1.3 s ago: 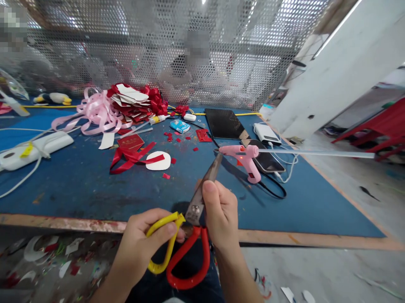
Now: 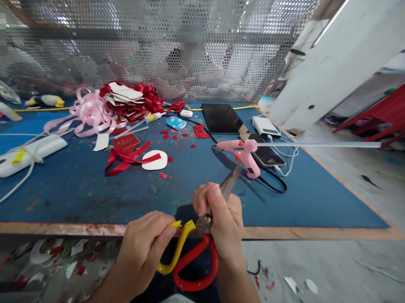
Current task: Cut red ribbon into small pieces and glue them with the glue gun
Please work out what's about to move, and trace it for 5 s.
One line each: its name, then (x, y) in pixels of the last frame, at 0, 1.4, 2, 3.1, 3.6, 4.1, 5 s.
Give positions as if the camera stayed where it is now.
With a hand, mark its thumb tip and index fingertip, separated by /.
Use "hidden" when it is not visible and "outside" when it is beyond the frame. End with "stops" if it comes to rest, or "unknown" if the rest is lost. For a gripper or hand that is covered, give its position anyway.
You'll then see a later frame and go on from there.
scissors with red and yellow handles: (202, 224) (195, 238) (187, 234) (177, 183) (181, 176) (172, 186) (157, 190)
left hand: (171, 223)/(175, 237) (171, 222)/(174, 228) (162, 226)/(160, 251) (157, 191)/(160, 197) (160, 188)/(156, 201) (158, 206)/(154, 208) (151, 203)/(157, 217)
right hand: (212, 184)/(202, 215) (222, 173)/(222, 211) (217, 178)/(217, 212) (195, 190)/(189, 204) (198, 190)/(198, 203) (188, 199)/(185, 218) (160, 222)/(160, 230)

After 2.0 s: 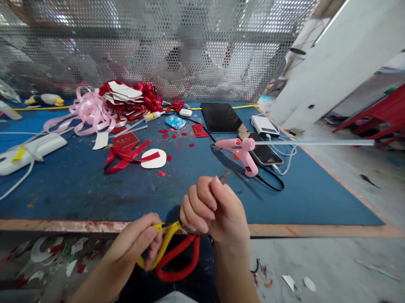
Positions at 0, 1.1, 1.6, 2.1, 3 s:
scissors with red and yellow handles: (184, 230) (175, 181) (179, 174) (169, 183) (154, 188)
left hand: (159, 223)/(157, 247) (155, 189)/(157, 195) (158, 186)/(154, 198) (155, 203)/(152, 205) (148, 200)/(154, 214)
right hand: (213, 175)/(213, 208) (192, 187)/(187, 202) (195, 188)/(195, 201) (185, 196)/(182, 215) (158, 218)/(158, 227)

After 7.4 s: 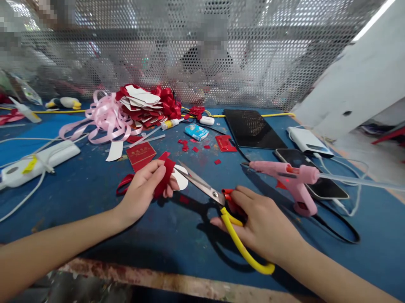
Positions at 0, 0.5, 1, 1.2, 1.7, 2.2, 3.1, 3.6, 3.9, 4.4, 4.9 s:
scissors with red and yellow handles: (219, 198) (215, 203) (214, 204) (215, 203) (237, 191) (230, 192) (217, 201) (216, 206) (216, 204) (234, 195) (221, 199)
red ribbon strip: (159, 178) (137, 177) (135, 179) (134, 178) (134, 180) (135, 180) (138, 178) (139, 180) (139, 179) (137, 179) (132, 184)
left hand: (167, 165)/(171, 172) (175, 176)/(176, 180) (173, 178)/(175, 188) (174, 178)/(172, 191) (179, 181)/(185, 179) (176, 177)/(176, 179) (177, 179)/(182, 187) (181, 189)/(183, 199) (181, 186)/(184, 198) (176, 172)/(175, 188) (176, 175)/(182, 180)
right hand: (210, 215)/(234, 216) (208, 220)/(234, 220) (210, 219)/(236, 223) (211, 216)/(235, 221) (222, 214)/(241, 209) (216, 217)/(238, 207) (209, 220)/(237, 215) (209, 221)/(236, 221) (212, 216)/(238, 220) (223, 227)/(228, 200) (210, 220)/(231, 204)

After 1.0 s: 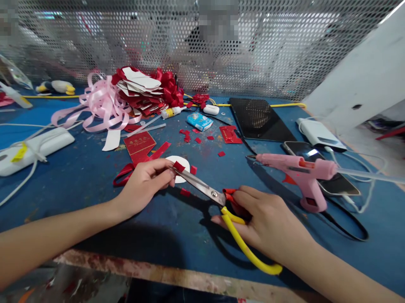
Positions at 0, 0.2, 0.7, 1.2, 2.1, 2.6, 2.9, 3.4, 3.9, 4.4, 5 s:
scissors with red and yellow handles: (218, 198) (219, 197) (245, 186) (237, 186) (221, 195) (220, 200) (220, 198) (243, 189) (227, 193) (221, 199) (220, 200)
left hand: (175, 170)/(177, 181) (175, 170)/(173, 184) (181, 173)/(187, 171) (177, 168)/(177, 170) (179, 171)/(185, 180) (183, 182)/(184, 192) (183, 178)/(186, 191) (178, 163)/(177, 181) (177, 167)/(184, 172) (180, 178)/(183, 188) (181, 180)/(180, 192)
right hand: (214, 214)/(241, 218) (216, 211)/(239, 216) (229, 210)/(248, 205) (222, 213)/(245, 201) (212, 215)/(242, 210) (213, 216)/(241, 216) (216, 211)/(243, 215) (230, 225)/(234, 194) (214, 215)/(236, 198) (211, 216)/(238, 209) (213, 214)/(240, 213)

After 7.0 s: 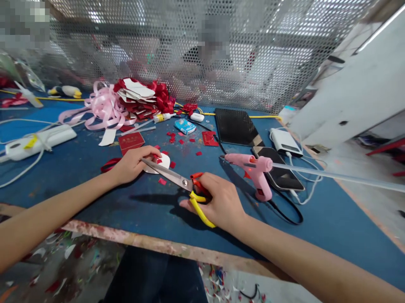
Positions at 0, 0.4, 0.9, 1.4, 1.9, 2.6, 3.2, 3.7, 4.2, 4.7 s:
scissors with red and yellow handles: (188, 185) (198, 171) (191, 168) (192, 173) (196, 173) (194, 176) (202, 170) (208, 178) (199, 177) (197, 179)
red ribbon strip: (113, 164) (117, 160) (119, 156) (119, 156) (119, 160) (123, 158) (122, 159) (119, 161) (122, 158) (123, 158)
left hand: (152, 158)/(160, 158) (161, 152)/(164, 153) (163, 154)/(159, 157) (164, 148)/(165, 154) (163, 151)/(164, 154) (165, 162)/(171, 160) (165, 152)/(170, 149) (158, 146)/(160, 148) (163, 152)/(163, 155) (166, 158)/(166, 157)
right hand: (178, 201)/(200, 195) (188, 183)/(199, 174) (190, 178)/(196, 166) (187, 181)/(197, 170) (189, 179)/(206, 182) (189, 181)/(207, 185) (195, 174)/(214, 184) (195, 199)/(203, 177) (190, 186)/(208, 183) (189, 187)/(207, 187)

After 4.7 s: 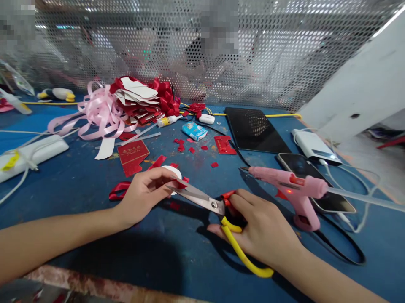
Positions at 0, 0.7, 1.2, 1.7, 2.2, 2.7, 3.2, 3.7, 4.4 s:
scissors with red and yellow handles: (218, 207) (219, 208) (245, 208) (240, 218) (219, 209) stops
red ribbon strip: (121, 189) (121, 190) (121, 192) (120, 195) (120, 197) stops
left hand: (179, 184)/(179, 182) (178, 183)/(180, 182) (174, 175)/(174, 176) (175, 173)/(180, 178) (175, 175)/(177, 186) (173, 174)/(172, 176) (178, 188)/(179, 184) (179, 188)/(179, 185) (178, 184)/(181, 180)
right hand: (211, 221)/(233, 218) (212, 219)/(235, 222) (224, 215)/(248, 222) (219, 228)/(233, 214) (211, 220)/(226, 213) (212, 216)/(231, 212) (212, 219)/(235, 221) (212, 220)/(236, 222) (215, 216)/(242, 226)

